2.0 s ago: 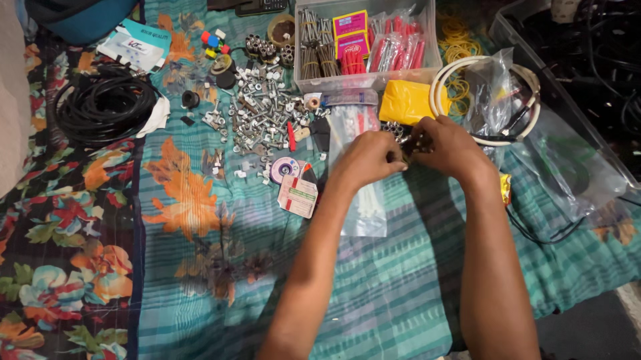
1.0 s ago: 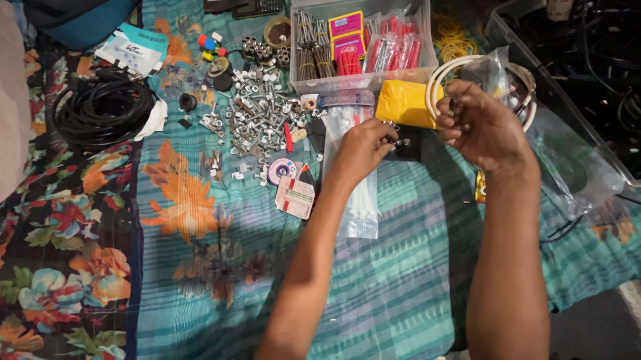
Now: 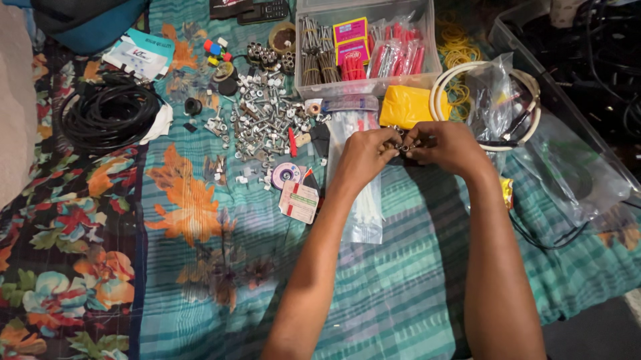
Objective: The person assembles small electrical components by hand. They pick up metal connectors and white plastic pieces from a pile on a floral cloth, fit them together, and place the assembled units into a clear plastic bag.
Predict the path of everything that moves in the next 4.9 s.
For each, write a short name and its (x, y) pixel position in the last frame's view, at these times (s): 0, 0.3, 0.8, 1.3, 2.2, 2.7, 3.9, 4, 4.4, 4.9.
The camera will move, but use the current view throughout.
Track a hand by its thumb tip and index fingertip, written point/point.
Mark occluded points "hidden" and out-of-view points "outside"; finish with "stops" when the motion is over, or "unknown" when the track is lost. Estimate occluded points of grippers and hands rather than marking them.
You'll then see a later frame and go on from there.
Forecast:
left hand: (398, 152)/(397, 140) (396, 152)/(397, 139) (399, 152)/(399, 140) (396, 148)/(394, 136) (398, 163)/(393, 156) (399, 160)/(394, 154) (401, 159)/(399, 143) stops
right hand: (412, 153)/(409, 143) (417, 153)/(417, 143) (416, 158)/(415, 143) (429, 143)/(430, 133) (436, 151)/(436, 142) (412, 163)/(426, 136) (411, 163)/(413, 141) stops

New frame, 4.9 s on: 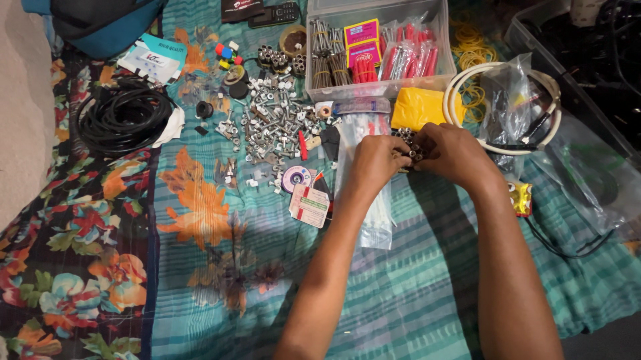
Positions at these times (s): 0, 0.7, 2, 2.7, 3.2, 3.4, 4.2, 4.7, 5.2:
yellow rubber band: hidden (401, 166) (412, 131) (407, 121) (392, 116) (407, 120) (418, 133) hidden hidden
left hand: (410, 160)/(408, 147) (405, 156)/(406, 146) (392, 123)/(382, 110) (402, 122)/(392, 119) (387, 114)/(375, 108) (393, 113)/(391, 112) (407, 138)/(412, 125) (406, 144)/(410, 135) (404, 145)/(407, 138)
right hand: (418, 166)/(421, 143) (417, 166)/(421, 144) (431, 118)/(428, 116) (409, 136)/(424, 73) (422, 128)/(419, 75) (422, 125)/(440, 57) (422, 143)/(423, 136) (429, 154)/(430, 138) (431, 163)/(423, 142)

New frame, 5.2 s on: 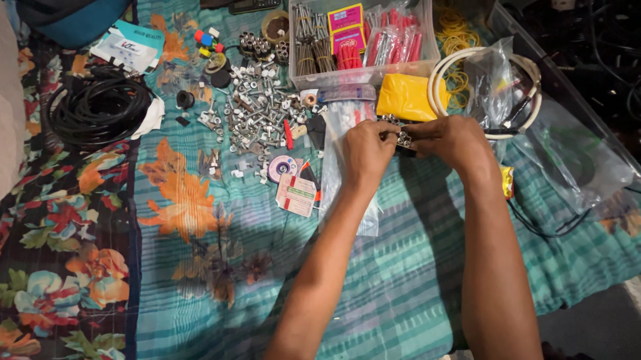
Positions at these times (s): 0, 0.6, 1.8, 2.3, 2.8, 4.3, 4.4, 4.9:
left hand: (392, 133)/(395, 125) (396, 133)/(397, 128) (403, 149)/(400, 131) (405, 146)/(401, 131) (404, 148)/(400, 131) (388, 137)/(384, 132) (375, 126)/(371, 122) (379, 143)/(377, 125)
right hand: (420, 150)/(411, 130) (418, 151)/(413, 133) (415, 145)/(418, 125) (416, 141)/(416, 125) (425, 141)/(428, 115) (422, 131)/(421, 121) (413, 149)/(419, 126) (395, 159)/(399, 126)

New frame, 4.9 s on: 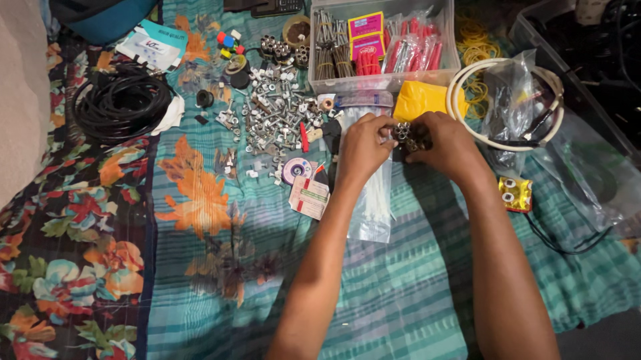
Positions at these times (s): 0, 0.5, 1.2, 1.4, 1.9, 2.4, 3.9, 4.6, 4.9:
bundle of metal connectors: (412, 145) (413, 149) (413, 125) (413, 119) stops
bundle of metal connectors: (402, 131) (406, 134) (411, 115) stops
left hand: (395, 144)/(395, 125) (390, 142)/(397, 126) (245, 115)/(244, 105) (236, 124)/(242, 117) (192, 116)/(225, 106) (189, 99)/(222, 89) (248, 76)/(245, 70) (252, 85)/(255, 81) (248, 93)/(251, 87)
right hand: (410, 161)/(416, 127) (418, 159)/(409, 122) (357, 161)/(343, 139) (348, 144)/(336, 124) (267, 93)/(260, 81) (262, 93)/(259, 82) (262, 85)/(259, 77) (265, 83)/(267, 65) (264, 90)/(258, 80)

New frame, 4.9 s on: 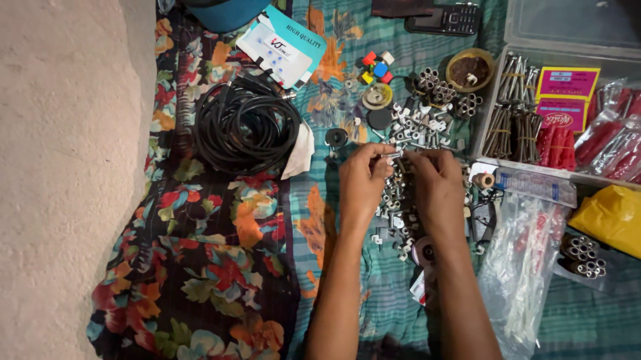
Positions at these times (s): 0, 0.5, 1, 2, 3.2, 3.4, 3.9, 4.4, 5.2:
small bunch of silver metal connectors: (393, 155) (394, 155) (393, 151) (410, 159) (408, 163) (392, 155) (388, 148) (388, 147) (406, 151)
left hand: (385, 158)/(390, 148) (385, 158)/(394, 146) (384, 154)/(387, 145) (404, 160)/(405, 153) (406, 167)/(407, 159) (395, 162)/(395, 153) (385, 155)/(384, 146) (386, 152)/(383, 145) (398, 156)/(396, 148)
right hand: (413, 168)/(411, 152) (404, 174)/(412, 163) (402, 176)/(407, 163) (415, 171)/(422, 151) (416, 169)/(416, 148) (440, 158)/(441, 136) (417, 172)/(405, 156) (423, 163)/(426, 149) (409, 166)/(414, 145)

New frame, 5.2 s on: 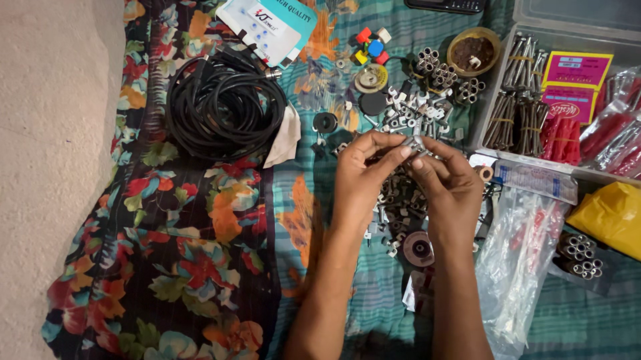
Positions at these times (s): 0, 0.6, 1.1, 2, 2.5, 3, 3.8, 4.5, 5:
small bunch of silver metal connectors: (415, 146) (418, 148) (418, 150) (418, 154) (424, 158) (426, 154) (427, 149) (433, 147) (437, 140)
left hand: (407, 151)/(405, 143) (414, 152)/(413, 146) (412, 154)/(412, 142) (402, 156)/(402, 132) (384, 128)/(387, 129) (389, 133)/(391, 132) (423, 149)/(426, 139) (432, 149)/(429, 138) (441, 150)/(449, 122)
right hand: (417, 161)/(423, 141) (423, 160)/(427, 145) (424, 160)/(428, 138) (429, 162)/(431, 153) (432, 162)/(436, 155) (429, 161)/(433, 144) (430, 157)/(434, 141) (433, 155)/(439, 144) (430, 158)/(440, 138)

